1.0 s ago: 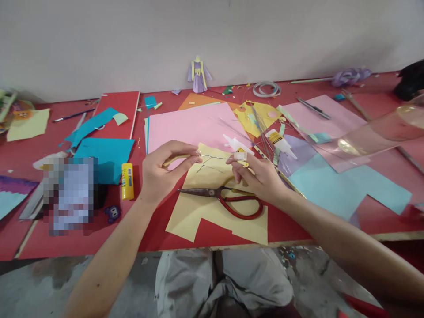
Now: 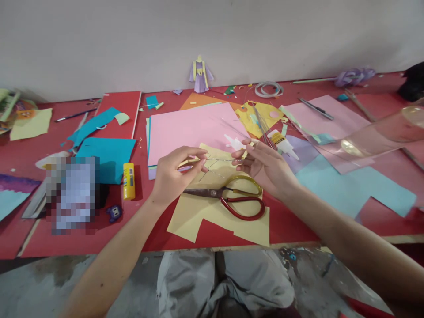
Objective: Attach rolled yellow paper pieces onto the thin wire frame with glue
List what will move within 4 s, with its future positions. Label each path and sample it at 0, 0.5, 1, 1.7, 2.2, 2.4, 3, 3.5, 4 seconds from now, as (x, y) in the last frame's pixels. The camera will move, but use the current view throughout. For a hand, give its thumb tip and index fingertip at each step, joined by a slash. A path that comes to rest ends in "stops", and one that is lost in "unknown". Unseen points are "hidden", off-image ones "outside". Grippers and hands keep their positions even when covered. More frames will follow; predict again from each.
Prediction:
rolled yellow paper piece: (247, 151) (248, 150) (250, 149) (250, 153) (238, 163) (238, 160) (237, 166) (254, 154) hidden
left hand: (205, 161)/(206, 155) (204, 160)/(204, 154) (203, 160)/(205, 155) (205, 161)/(208, 157) (207, 163)/(212, 160) (205, 162)/(209, 159) (207, 164)/(212, 160) (201, 156)/(201, 150) (199, 154)/(197, 149)
right hand: (247, 146)/(244, 144) (248, 145)/(249, 149) (249, 144)/(250, 149) (243, 151)/(242, 154) (231, 166)/(229, 149) (234, 162)/(231, 157) (231, 167)/(226, 163) (244, 152)/(239, 152) (236, 175)/(233, 174)

